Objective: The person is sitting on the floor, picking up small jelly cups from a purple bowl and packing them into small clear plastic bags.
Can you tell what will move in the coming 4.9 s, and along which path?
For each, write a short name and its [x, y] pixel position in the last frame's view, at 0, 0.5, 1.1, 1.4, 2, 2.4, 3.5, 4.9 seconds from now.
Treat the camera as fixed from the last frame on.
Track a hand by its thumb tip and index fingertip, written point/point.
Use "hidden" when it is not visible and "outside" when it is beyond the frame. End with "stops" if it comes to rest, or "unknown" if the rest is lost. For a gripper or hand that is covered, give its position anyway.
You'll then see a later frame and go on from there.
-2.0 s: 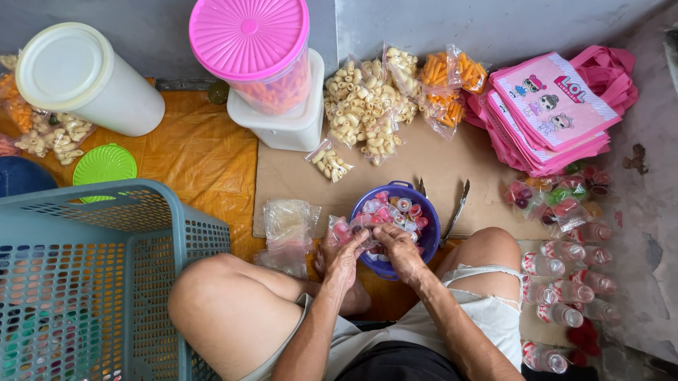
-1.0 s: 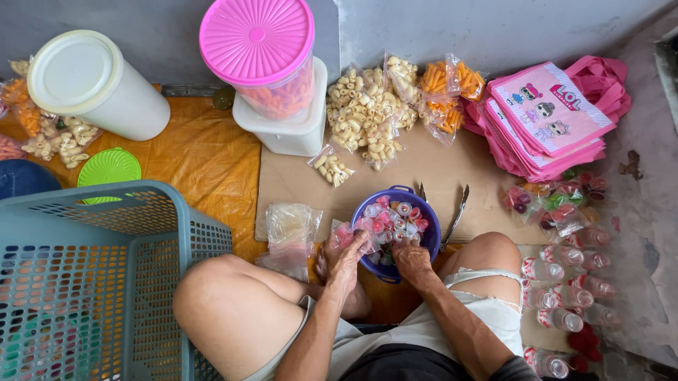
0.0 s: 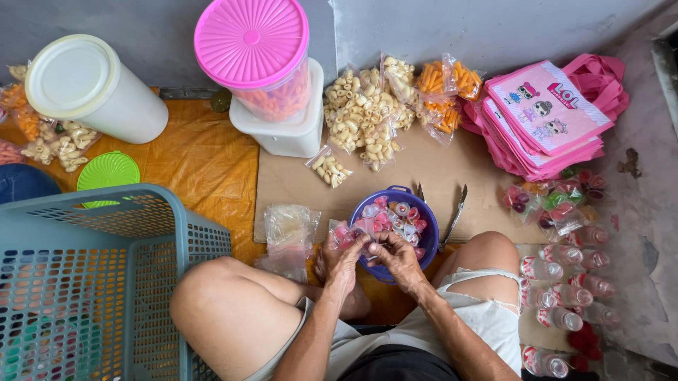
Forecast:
clear plastic zip bag: [350, 234] [355, 233] [358, 232] [377, 236] [381, 246] [382, 250] [383, 247] [407, 251]
left hand: [367, 233]/[345, 223] [358, 231]/[350, 221] [359, 232]/[351, 222] [358, 229]/[360, 226] [370, 235]/[374, 236] [372, 235]/[375, 238] [387, 246]/[376, 229] [396, 250]/[387, 229]
right hand: [370, 245]/[369, 238] [379, 246]/[375, 245] [379, 241]/[374, 241] [398, 231]/[393, 231] [398, 233]/[401, 225] [396, 233]/[404, 224] [388, 242]/[398, 230] [434, 235]/[442, 231]

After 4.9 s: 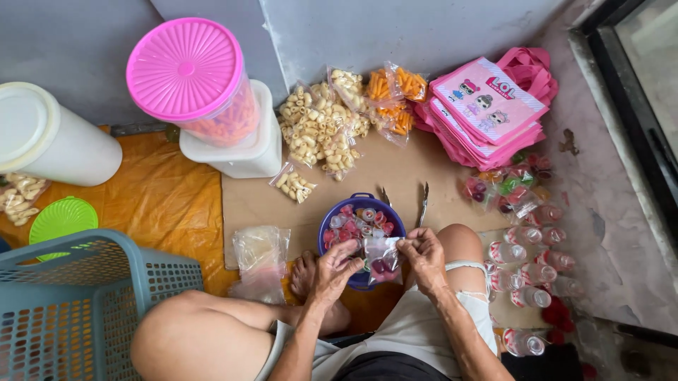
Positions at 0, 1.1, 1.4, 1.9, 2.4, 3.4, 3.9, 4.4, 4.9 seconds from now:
clear plastic zip bag: [382, 259] [523, 174] stops
clear plastic zip bag: hidden hidden hidden hidden [258, 293] [209, 306] [316, 259] [320, 257] [321, 256]
left hand: [365, 261]/[355, 240] [324, 293]/[318, 258] [177, 289]/[167, 268] [254, 298]/[235, 295] [239, 300]/[236, 298] [225, 315]/[199, 268] [334, 263]/[319, 257] [331, 254]/[322, 259] [341, 258]/[335, 252]
right hand: [401, 241]/[408, 235] [521, 209]/[516, 209] [466, 237]/[472, 232] [440, 251]/[445, 245] [435, 255]/[440, 247] [385, 256]/[384, 245] [373, 254]/[381, 252] [354, 262]/[356, 268] [350, 265]/[342, 270]

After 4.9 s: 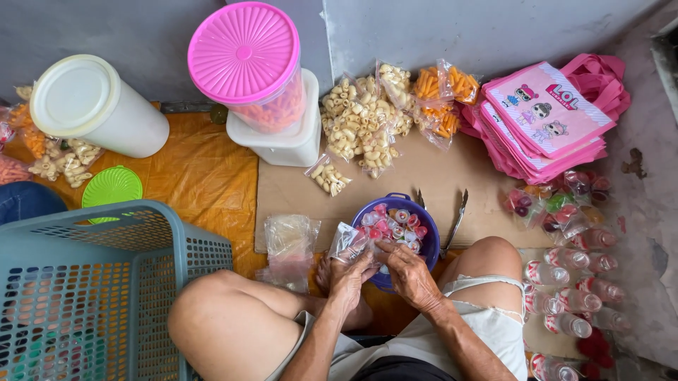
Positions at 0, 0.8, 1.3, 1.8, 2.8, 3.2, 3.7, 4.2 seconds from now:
left hand: [373, 249]/[366, 243] [367, 245]/[360, 241] [357, 241]/[351, 242] [359, 241]/[349, 237] [354, 239]/[347, 242] [367, 243]/[360, 238] [364, 243]/[357, 237] [363, 243]/[355, 235]
right hand: [385, 257]/[375, 262] [380, 247]/[384, 247] [369, 268]/[376, 261] [370, 255]/[374, 246] [377, 252]/[374, 245] [376, 256]/[367, 247] [381, 262]/[364, 255] [377, 261]/[362, 259]

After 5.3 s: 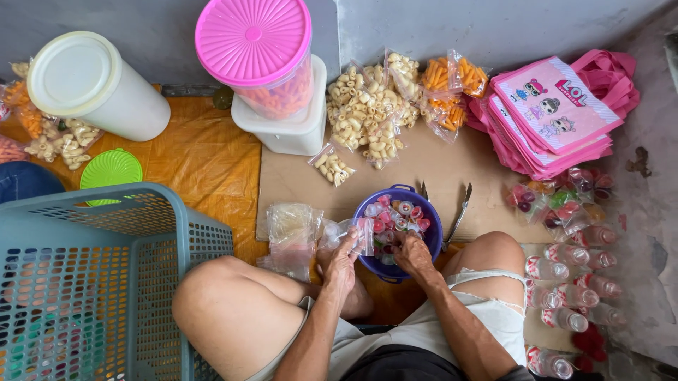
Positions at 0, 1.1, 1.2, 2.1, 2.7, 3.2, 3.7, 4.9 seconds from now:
pink jelly cup: hidden [381, 228] [375, 229] [348, 234] [352, 235] [351, 231] stops
right hand: [393, 248]/[395, 247] [390, 232]/[387, 227] [387, 232]/[385, 228] [385, 241]/[382, 233] [380, 251]/[377, 248] [379, 259]/[377, 253] [384, 266]/[389, 261] [379, 235]/[374, 224]

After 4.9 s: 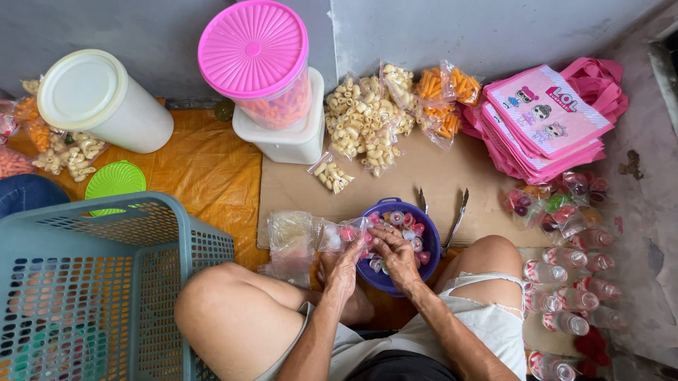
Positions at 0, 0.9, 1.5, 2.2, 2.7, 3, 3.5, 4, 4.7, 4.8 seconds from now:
clear plastic zip bag: [345, 235] [347, 235] [358, 236] [374, 255] stops
left hand: [364, 241]/[347, 230] [352, 234]/[347, 229] [342, 230]/[348, 229] [374, 248]/[367, 246] [368, 239]/[369, 245] [370, 242]/[370, 247] [371, 243]/[373, 248] [380, 247]/[377, 252] [382, 246]/[373, 241] [382, 248]/[369, 237]
right hand: [373, 241]/[369, 230] [367, 245]/[366, 237] [373, 241]/[370, 243] [385, 250]/[389, 250] [389, 244]/[393, 235] stops

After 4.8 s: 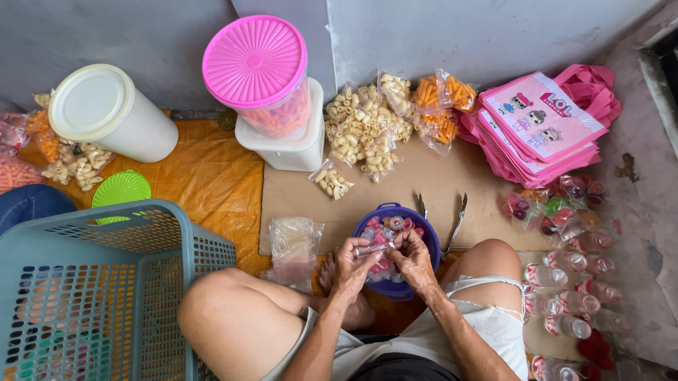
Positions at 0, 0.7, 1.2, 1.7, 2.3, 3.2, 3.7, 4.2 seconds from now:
clear plastic zip bag: [376, 261] [374, 254] [377, 250] [393, 250] hidden hidden hidden hidden
clear plastic zip bag: hidden hidden hidden hidden hidden hidden [278, 278] [234, 278]
left hand: [382, 254]/[369, 243] [363, 246]/[351, 237] [360, 241]/[351, 234] [370, 246]/[363, 239] [311, 284]/[299, 267] [289, 280]/[269, 268] [257, 286]/[250, 268] [249, 289]/[201, 253]
right hand: [388, 252]/[395, 243] [389, 249]/[397, 244] [393, 246]/[399, 242] [418, 243]/[421, 240] [559, 257]/[567, 252] [477, 261]/[487, 251] [476, 264]/[485, 252] [394, 270]/[391, 244]

